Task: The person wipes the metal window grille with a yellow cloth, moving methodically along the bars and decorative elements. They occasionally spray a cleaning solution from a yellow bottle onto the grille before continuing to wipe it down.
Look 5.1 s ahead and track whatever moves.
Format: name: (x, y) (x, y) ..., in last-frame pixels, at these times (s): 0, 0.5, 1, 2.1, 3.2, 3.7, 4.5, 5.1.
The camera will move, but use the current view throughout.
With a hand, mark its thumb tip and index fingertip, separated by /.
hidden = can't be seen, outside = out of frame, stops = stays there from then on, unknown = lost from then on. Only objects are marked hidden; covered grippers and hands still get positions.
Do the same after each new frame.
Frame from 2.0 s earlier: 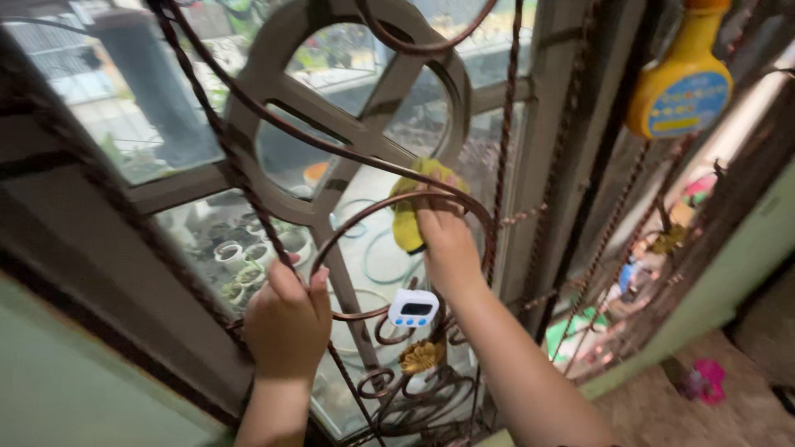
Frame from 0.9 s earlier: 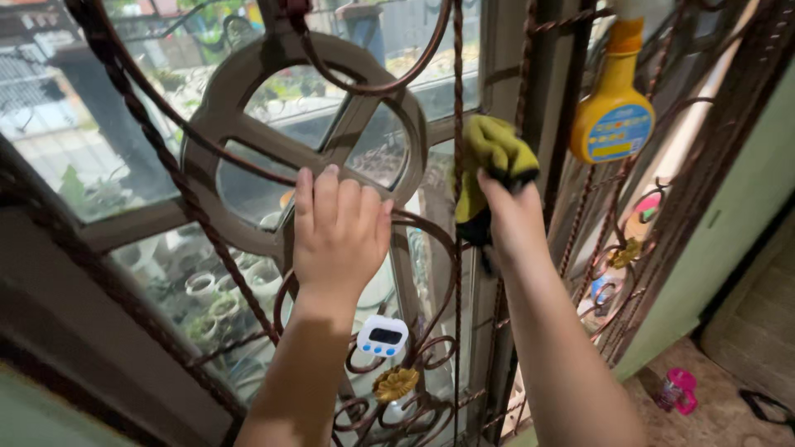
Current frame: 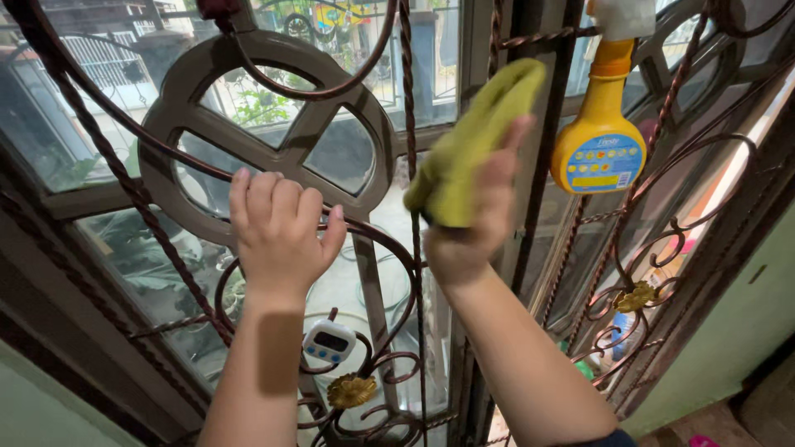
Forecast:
yellow cloth with black trim: (475, 147) (448, 161) (426, 120) (465, 130) outside outside outside (463, 96)
left hand: (338, 205)/(313, 207) (338, 203)/(314, 207) (456, 187)/(430, 122) (472, 155)/(498, 98) (489, 38)/outside outside outside (441, 152)/(493, 98)
right hand: (445, 175)/(485, 141) (456, 172)/(444, 115) (523, 106)/(447, 72) (636, 151)/(654, 113) outside outside outside outside

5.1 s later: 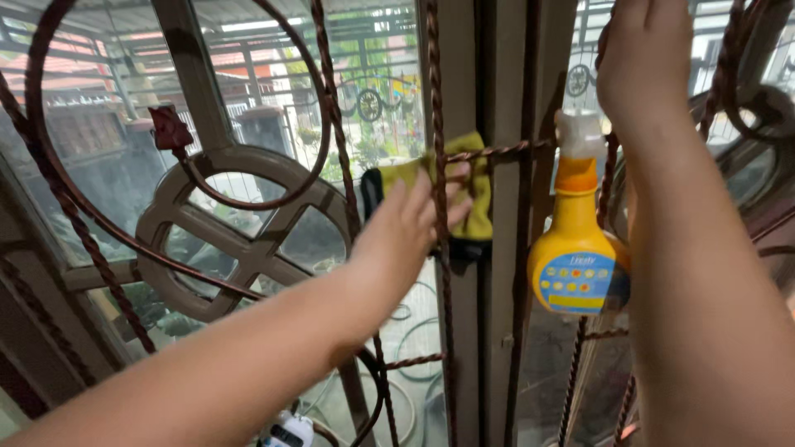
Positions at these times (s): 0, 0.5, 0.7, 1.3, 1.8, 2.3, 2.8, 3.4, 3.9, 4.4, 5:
yellow cloth with black trim: (429, 201) (436, 315) (414, 285) (341, 403) outside outside outside outside (402, 411) outside (166, 300)
left hand: (404, 254)/(460, 204) (426, 341)/(453, 316) (402, 319)/(413, 285) (336, 446)/(335, 409) (326, 445)/(375, 441) outside/(337, 420) outside outside (129, 434)/(114, 394) (101, 400)/(82, 358) (108, 382)/(115, 359)
right hand: outside/(614, 30) (630, 59)/(627, 68) (662, 82)/(661, 84) (535, 405)/(520, 386) (436, 430)/(429, 421) outside/(440, 438) outside outside outside/(378, 401) outside (141, 333)/(133, 287)

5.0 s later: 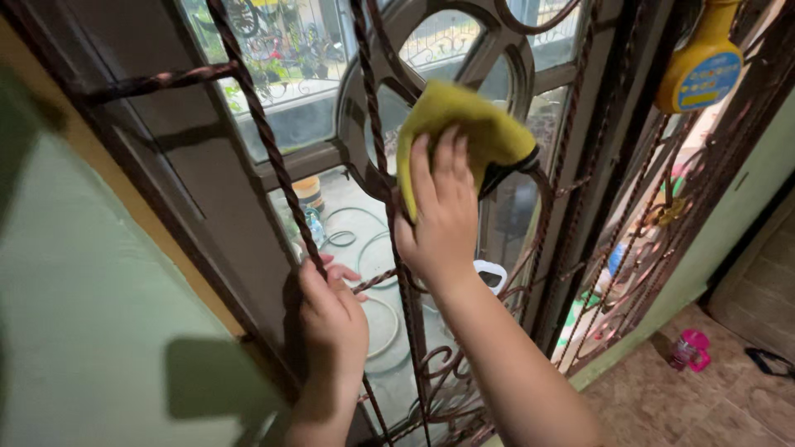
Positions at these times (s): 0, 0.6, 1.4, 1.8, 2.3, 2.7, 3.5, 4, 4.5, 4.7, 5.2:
yellow cloth with black trim: (460, 143) (424, 153) (425, 175) (414, 165) (347, 156) (358, 157) (361, 118) (318, 205) (312, 192) (304, 233) (455, 272)
left hand: (339, 273)/(327, 255) (337, 274)/(327, 258) (340, 276)/(328, 259) (340, 278)/(328, 261) (332, 291)/(314, 262) (272, 356)/(253, 325) (252, 382)/(255, 352) (269, 329)/(251, 303) (290, 330)/(260, 294) (292, 331)/(268, 294) (297, 343)/(291, 318)
right hand: (400, 198)/(417, 138) (404, 205)/(387, 147) (405, 216)/(389, 184) (405, 176)/(418, 149) (299, 196)/(336, 135) (311, 176)/(344, 127) (305, 133)/(324, 84) (301, 245)/(297, 190) (283, 243)/(285, 187) (298, 253)/(294, 224) (515, 242)/(493, 229)

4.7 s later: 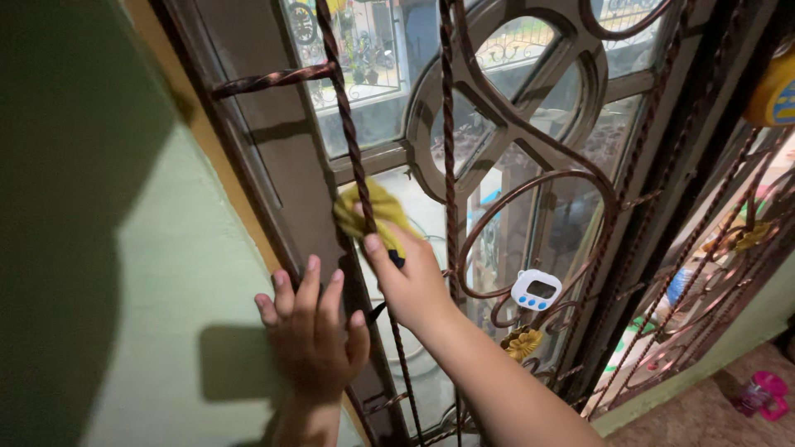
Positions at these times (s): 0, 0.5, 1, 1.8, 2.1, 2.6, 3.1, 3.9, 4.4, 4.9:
yellow cloth with black trim: (371, 219) (514, 268) (546, 227) (499, 187) (513, 221) (498, 184) (509, 203) (533, 199) (538, 216) (536, 243)
left hand: (354, 310)/(334, 273) (358, 322)/(353, 297) (469, 286)/(446, 254) (464, 265)/(443, 265) (461, 260)/(440, 260) (465, 261)/(444, 256) (463, 262)/(446, 268) (461, 259)/(443, 267) (457, 262)/(440, 274) (459, 263)/(442, 267)
right hand: (366, 237)/(361, 210) (581, 241)/(555, 228) (556, 231)/(570, 209) (499, 196)/(492, 172) (509, 225)/(506, 208) (494, 207)/(497, 180) (505, 215)/(510, 186) (528, 206)/(544, 183) (544, 216)/(556, 195) (539, 245)/(546, 231)

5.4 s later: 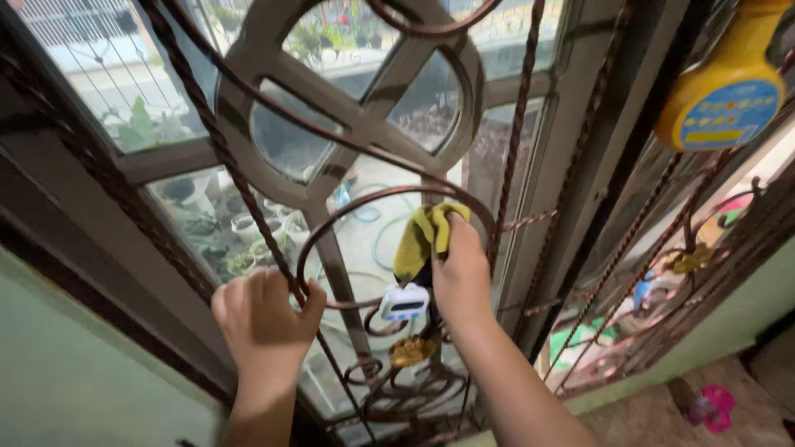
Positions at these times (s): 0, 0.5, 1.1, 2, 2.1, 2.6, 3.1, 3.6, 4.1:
yellow cloth with black trim: (427, 238) (431, 213) (428, 233) (551, 278) (622, 269) (519, 127) (495, 170) (545, 80) (518, 122)
left hand: (311, 282)/(285, 287) (309, 284)/(280, 293) (302, 279)/(273, 285) (294, 279)/(259, 265) (296, 268)/(262, 246) (376, 194)/(354, 204) (366, 190)/(350, 202) (369, 199)/(351, 209) (368, 191)/(352, 202)
right hand: (435, 245)/(450, 212) (423, 236)/(428, 205) (415, 242)/(432, 215) (600, 264)/(612, 242) (645, 257)/(689, 239) (540, 111)/(530, 89) (516, 147)/(494, 146) (554, 82)/(560, 57) (517, 170)/(516, 111)

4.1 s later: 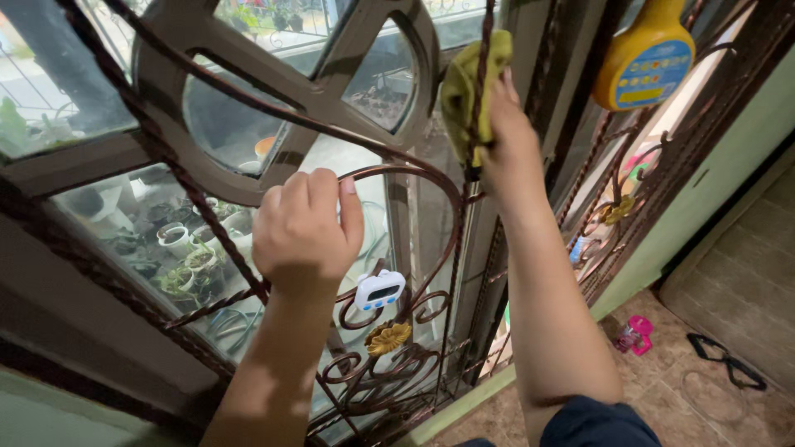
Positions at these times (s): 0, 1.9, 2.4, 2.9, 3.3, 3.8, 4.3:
yellow cloth with black trim: (475, 97) hidden outside outside outside outside outside
left hand: (345, 181)/(330, 194) (359, 101)/(313, 100) (315, 65)/(268, 107) (357, 145)/(266, 113) (355, 149)/(264, 102) (356, 147)/(258, 115) (352, 141)/(250, 99)

